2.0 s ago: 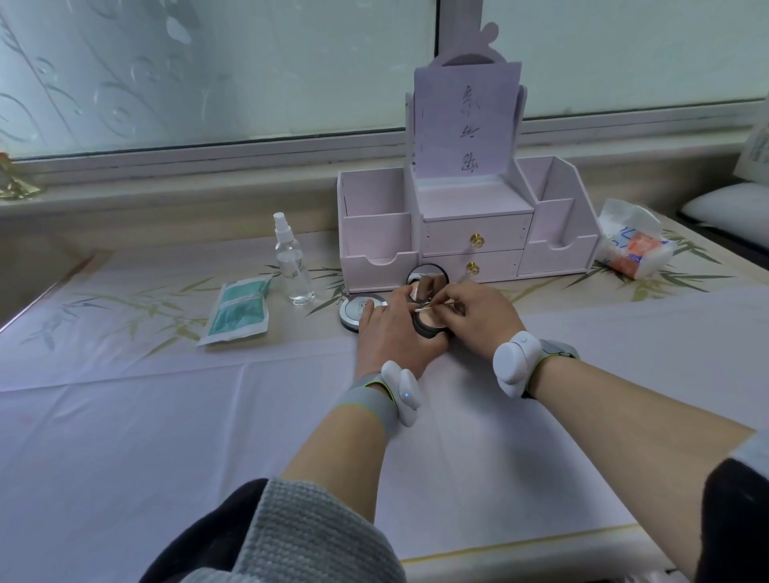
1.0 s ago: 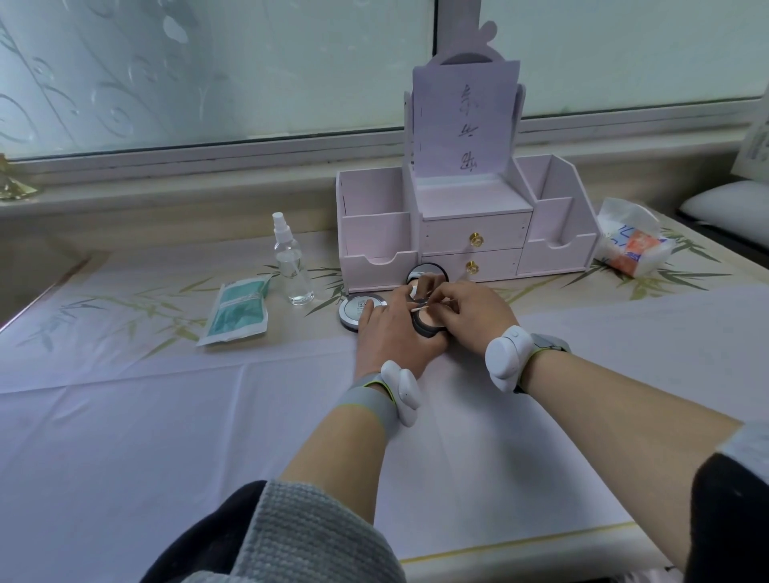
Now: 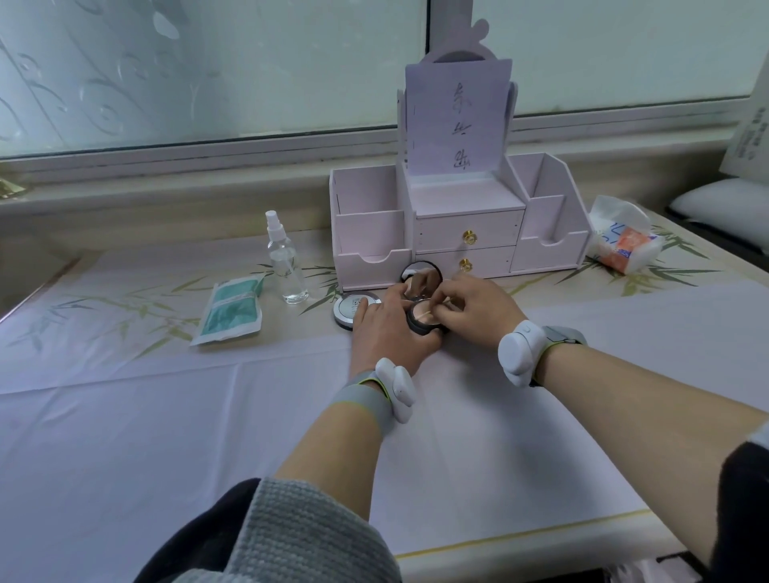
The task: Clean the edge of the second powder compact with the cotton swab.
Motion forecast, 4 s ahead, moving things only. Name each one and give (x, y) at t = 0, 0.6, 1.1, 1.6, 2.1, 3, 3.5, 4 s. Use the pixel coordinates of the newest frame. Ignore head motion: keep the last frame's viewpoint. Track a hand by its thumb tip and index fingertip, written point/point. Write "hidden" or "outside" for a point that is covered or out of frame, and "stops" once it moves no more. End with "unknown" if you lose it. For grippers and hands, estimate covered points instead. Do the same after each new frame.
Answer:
cotton swab: (434, 308) (422, 309) (418, 305) (431, 307) (445, 310) (460, 286) (441, 307) (434, 309)
right hand: (434, 311)/(428, 311) (427, 308)/(421, 306) (426, 303)/(421, 300) (418, 305)/(413, 302) (437, 317)/(431, 318) (463, 289)/(463, 294) (444, 307)/(445, 311) (439, 307)/(440, 311)

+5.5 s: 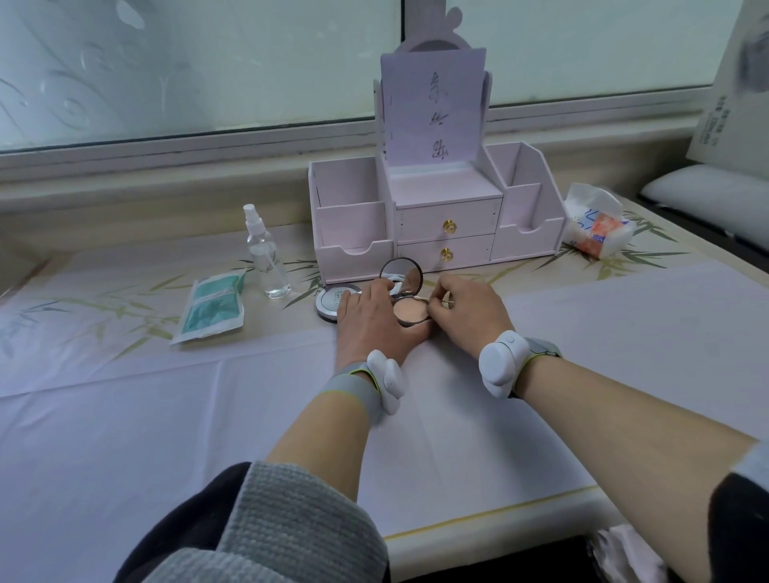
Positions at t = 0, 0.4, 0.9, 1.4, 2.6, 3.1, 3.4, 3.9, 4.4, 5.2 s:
cotton swab: (430, 302) (434, 305) (442, 310) (444, 317) (439, 323) (432, 309) (425, 298) (421, 298) (415, 304) (414, 310)
right hand: (434, 301)/(436, 303) (440, 302)/(440, 305) (445, 307)/(447, 311) (445, 314)/(449, 319) (443, 325)/(445, 329) (437, 311)/(435, 314) (427, 300)/(427, 304) (422, 299)/(420, 303) (417, 303)/(415, 306) (414, 314)/(413, 314)

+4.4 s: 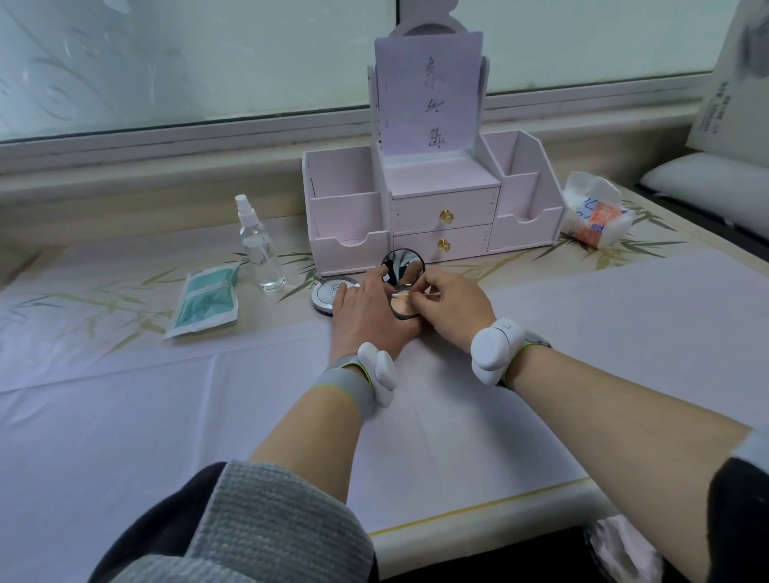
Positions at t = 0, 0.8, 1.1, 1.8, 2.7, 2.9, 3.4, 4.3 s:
cotton swab: (412, 296) (411, 302) (413, 305) (429, 281) (422, 288) (422, 289) (421, 288) (415, 292)
right hand: (414, 295)/(412, 298) (411, 306)/(410, 306) (415, 307)/(413, 308) (435, 277)/(433, 285) (427, 286)/(425, 291) (426, 286)/(424, 290) (424, 287)/(421, 291) (416, 289)/(411, 287)

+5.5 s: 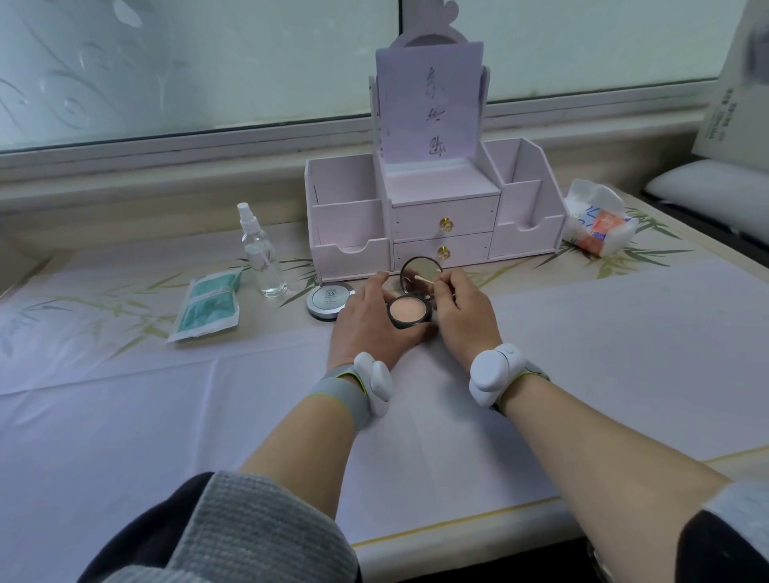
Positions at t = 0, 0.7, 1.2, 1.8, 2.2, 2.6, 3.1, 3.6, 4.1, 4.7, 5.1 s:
cotton swab: (431, 282) (432, 290) (424, 292) (413, 302) (413, 305) (412, 310) (412, 310) (429, 294) (437, 298) (441, 286) (427, 284)
left hand: (433, 321)/(385, 271) (433, 327)/(390, 275) (428, 324)/(387, 273) (424, 327)/(388, 272) (422, 327)/(389, 273) (420, 328)/(389, 274) (421, 329)/(390, 274) (426, 325)/(391, 274) (426, 323)/(390, 274) (437, 328)/(396, 286) (438, 325)/(397, 291)
right hand: (440, 284)/(437, 291) (433, 282)/(436, 286) (426, 300)/(434, 298) (414, 305)/(414, 303) (414, 308)/(414, 307) (415, 309)/(415, 309) (412, 310)/(411, 309) (429, 294)/(430, 298) (438, 300)/(441, 302) (448, 284)/(446, 294) (432, 283)/(431, 284)

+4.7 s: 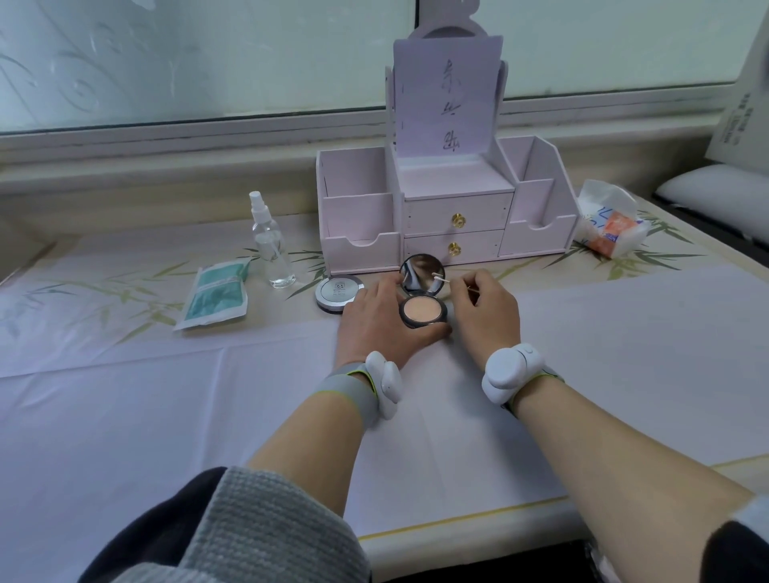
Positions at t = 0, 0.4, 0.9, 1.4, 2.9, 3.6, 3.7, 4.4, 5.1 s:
cotton swab: (452, 282) (437, 279) (419, 275) (414, 270) hidden hidden hidden hidden hidden
left hand: (447, 324)/(406, 280) (448, 321)/(407, 286) (444, 322)/(408, 287) (444, 323)/(409, 283) (444, 320)/(404, 273) (446, 323)/(409, 282) (445, 324)/(410, 282) (449, 321)/(414, 265) (445, 320)/(411, 268)
right hand: (458, 280)/(456, 290) (442, 279)/(441, 280) (426, 275)/(422, 274) (414, 256)/(417, 255) (439, 279)/(437, 278) (413, 259)/(417, 259) (414, 252)/(415, 251) (453, 273)/(448, 274) (437, 267)/(432, 264)

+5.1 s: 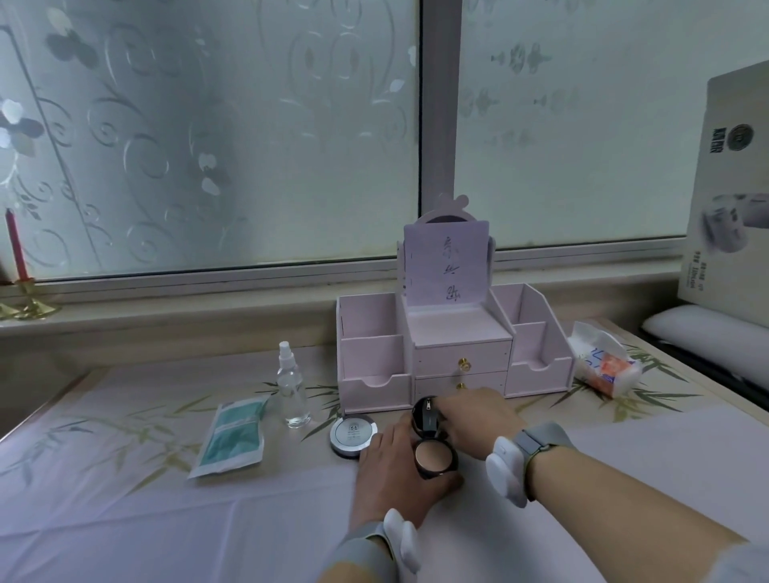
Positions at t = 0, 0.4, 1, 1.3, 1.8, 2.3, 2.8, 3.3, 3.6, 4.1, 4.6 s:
black mirrored powder compact: (431, 441) (431, 447) (432, 442) (434, 442) (431, 443) (430, 448) (431, 443) (432, 441) (434, 436) (428, 446) (407, 445)
cotton swab: hidden hidden hidden hidden hidden hidden hidden (433, 394) (435, 382) (422, 389) (421, 410)
left hand: (459, 473)/(423, 413) (458, 470)/(426, 420) (458, 473)/(418, 412) (459, 473)/(419, 410) (457, 472)/(426, 419) (456, 464)/(423, 412) (459, 472)/(416, 410) (458, 471)/(419, 412) (464, 473)/(431, 414) (400, 399)/(444, 409) (383, 408)/(418, 409)
right hand: (447, 413)/(442, 408) (431, 412)/(427, 408) (455, 397)/(450, 385) (461, 414)/(459, 404) (445, 415)/(439, 412) (430, 412)/(428, 412) (429, 390)/(433, 389) (434, 394)/(437, 397) (437, 381)/(441, 386) (425, 388)/(431, 395) (424, 407)/(425, 413)

